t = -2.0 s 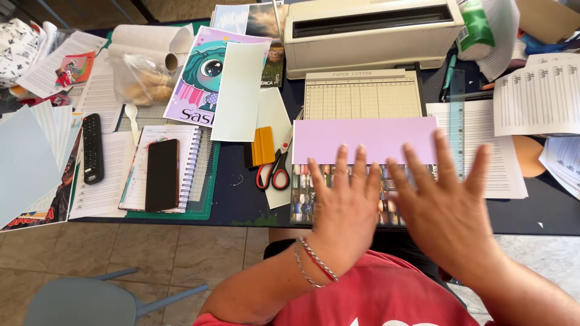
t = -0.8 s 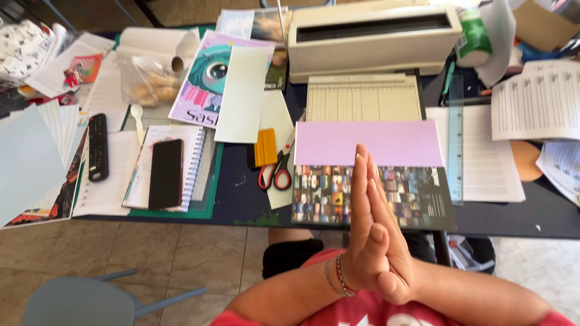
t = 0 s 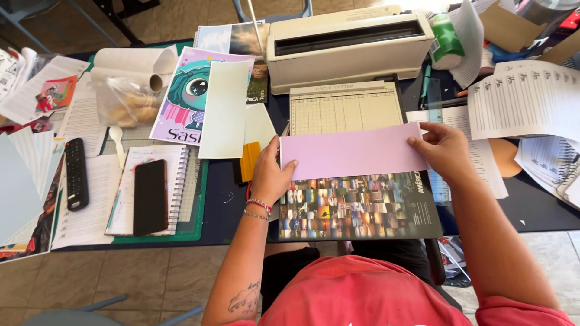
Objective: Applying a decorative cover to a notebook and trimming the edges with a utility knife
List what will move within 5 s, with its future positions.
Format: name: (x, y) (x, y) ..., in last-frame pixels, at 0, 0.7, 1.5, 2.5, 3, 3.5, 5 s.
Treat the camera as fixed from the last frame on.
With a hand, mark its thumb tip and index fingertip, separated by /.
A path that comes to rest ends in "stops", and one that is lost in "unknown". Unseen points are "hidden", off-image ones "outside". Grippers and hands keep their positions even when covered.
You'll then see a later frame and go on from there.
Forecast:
lilac adhesive paper strip: (353, 152) (312, 209) (306, 260) (307, 259) (307, 260) (307, 263) (381, 246)
left hand: (295, 162)/(275, 136) (397, 186)/(401, 169) (395, 225)/(398, 218) (395, 230)/(403, 224) (397, 234)/(403, 226) (398, 235)/(405, 228) (377, 236)/(376, 238)
right hand: (410, 140)/(419, 124) (414, 188)/(426, 174) (407, 217)/(419, 223) (407, 223)/(422, 231) (409, 224)/(422, 233) (409, 224)/(423, 237) (398, 241)/(396, 249)

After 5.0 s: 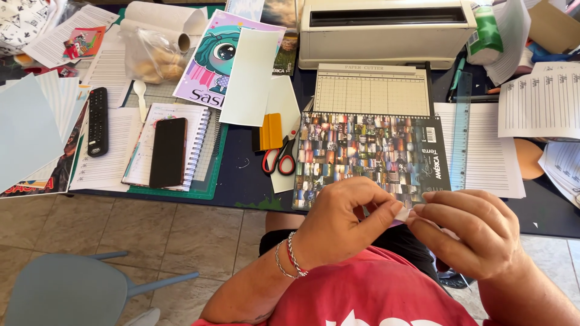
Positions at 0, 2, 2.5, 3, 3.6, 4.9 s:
lilac adhesive paper strip: (399, 216) hidden hidden (413, 201) (382, 141) (386, 130)
black photo-collage notebook cover: (372, 163) (373, 173) (361, 166) (370, 132) (341, 164) (359, 148)
left hand: (396, 206)/(394, 210) (310, 166)/(298, 144) (310, 122)/(317, 102) (314, 92)/(321, 94) (310, 95)/(310, 96) (325, 93)/(320, 95)

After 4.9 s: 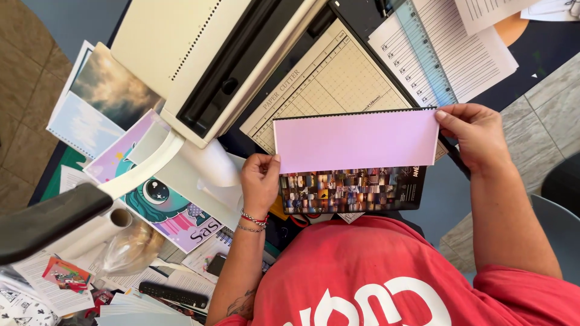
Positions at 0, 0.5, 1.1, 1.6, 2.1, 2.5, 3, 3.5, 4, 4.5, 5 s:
black photo-collage notebook cover: (352, 176) (352, 174) (352, 174) (353, 170) (354, 167) (353, 165) (354, 163) (355, 168) (352, 167) stops
right hand: (436, 114)/(439, 111) (436, 112)/(440, 108) (436, 115)/(451, 104) (439, 114)/(463, 107) (438, 113)/(462, 108) (436, 114)/(461, 108) (436, 112)/(460, 109) (438, 114)/(466, 111) stops

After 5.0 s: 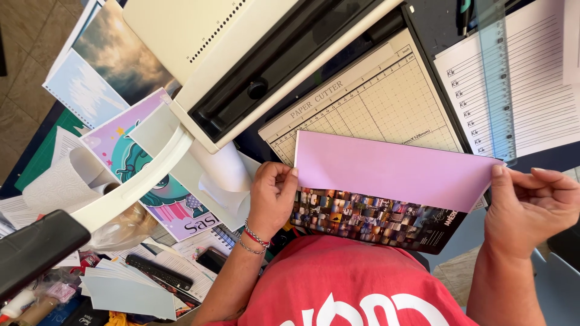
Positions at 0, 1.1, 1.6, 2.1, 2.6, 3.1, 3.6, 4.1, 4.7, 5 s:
lilac adhesive paper strip: (391, 171) (387, 170) (387, 169) (383, 171) (383, 172) (384, 173) (383, 175) (390, 174) (390, 179) (384, 184)
black photo-collage notebook cover: (379, 202) (377, 201) (376, 204) (375, 205) (374, 208) (376, 209) (376, 210) (378, 210) (380, 216) (375, 222)
left hand: (293, 172)/(292, 178) (293, 172)/(290, 178) (293, 172)/(292, 178) (293, 174)/(294, 181) (293, 176)/(293, 184) (294, 178)/(293, 187) (293, 179)/(293, 186) (301, 179)/(302, 183) (303, 174)/(304, 179) (303, 184)/(306, 189)
right hand: (498, 163)/(536, 175) (492, 158)/(529, 167) (493, 156)/(530, 163) (490, 156)/(526, 160) (487, 157)/(526, 159) (488, 157)/(526, 158) (487, 158)/(525, 159) (495, 159)/(531, 162) (497, 179)/(502, 185) (483, 172)/(498, 172)

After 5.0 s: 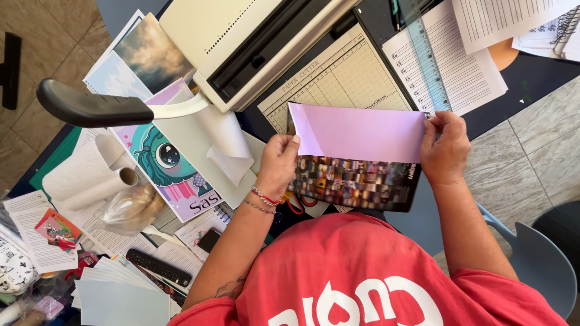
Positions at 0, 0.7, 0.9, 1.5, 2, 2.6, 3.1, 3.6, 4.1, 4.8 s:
lilac adhesive paper strip: (358, 133) (338, 127) (336, 129) (336, 130) (331, 133) (331, 134) (331, 136) (329, 141) (330, 147) (330, 150)
black photo-collage notebook cover: (354, 166) (337, 158) (336, 159) (336, 161) (332, 162) (333, 163) (332, 165) (333, 171) (335, 174) (334, 176)
left hand: (295, 136)/(298, 142) (281, 133)/(283, 139) (280, 134)/(283, 139) (274, 136)/(276, 141) (269, 140)/(272, 144) (269, 142)/(271, 145) (268, 142)/(270, 146) (265, 148)/(266, 151) (273, 157)/(276, 160) (275, 158)/(279, 161)
right hand: (429, 119)/(438, 115) (405, 119)/(411, 113) (401, 126)/(407, 120) (402, 125)/(404, 124) (394, 135)/(395, 135) (393, 141)/(395, 139) (391, 152)/(392, 148) (388, 161)/(389, 157) (385, 162)/(385, 154) (387, 169)/(387, 163)

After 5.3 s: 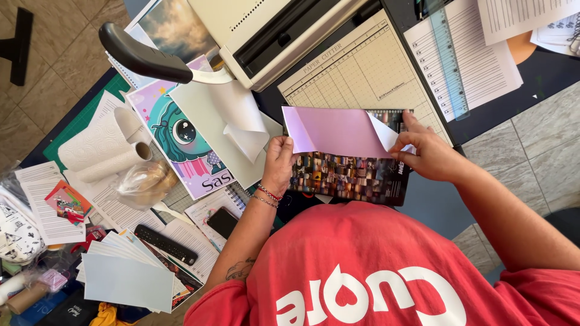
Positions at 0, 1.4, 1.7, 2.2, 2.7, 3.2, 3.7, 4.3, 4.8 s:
left hand: (288, 138)/(291, 141) (292, 141)/(294, 144) (293, 141)/(296, 145) (301, 141)/(302, 146) (298, 143)/(301, 147) (296, 145)/(298, 149) (293, 135)/(288, 139) (292, 116)/(290, 120) (299, 117)/(297, 122)
right hand: (392, 157)/(394, 152) (396, 171)/(394, 168) (393, 173)/(392, 169) (392, 168)/(391, 163) (398, 172)/(393, 170) (397, 171)/(393, 167) (394, 167)/(397, 168) (393, 168)/(396, 168) (397, 167)/(400, 165)

